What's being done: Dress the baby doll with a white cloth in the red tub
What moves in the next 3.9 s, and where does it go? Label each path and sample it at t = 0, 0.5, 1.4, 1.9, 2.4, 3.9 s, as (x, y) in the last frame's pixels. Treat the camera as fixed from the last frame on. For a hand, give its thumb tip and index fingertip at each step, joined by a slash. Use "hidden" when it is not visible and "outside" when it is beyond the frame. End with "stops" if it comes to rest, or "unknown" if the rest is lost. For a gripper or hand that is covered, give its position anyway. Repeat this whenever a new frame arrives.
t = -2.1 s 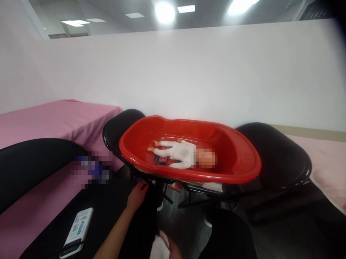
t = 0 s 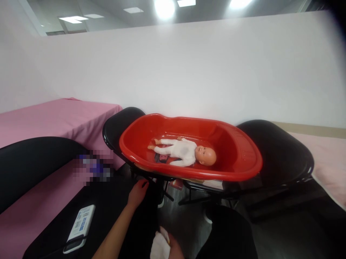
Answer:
right hand: (159, 237)/(159, 227) (160, 236)/(159, 228) (161, 234)/(159, 229) (162, 232)/(159, 228) (161, 235)/(159, 228) (166, 231)/(158, 228)

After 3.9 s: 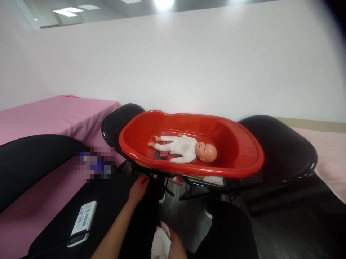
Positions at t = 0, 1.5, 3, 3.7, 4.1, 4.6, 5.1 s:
pale pink-white cloth: (161, 242) (161, 248) stops
right hand: (167, 226)/(159, 223) (160, 231)/(160, 224) stops

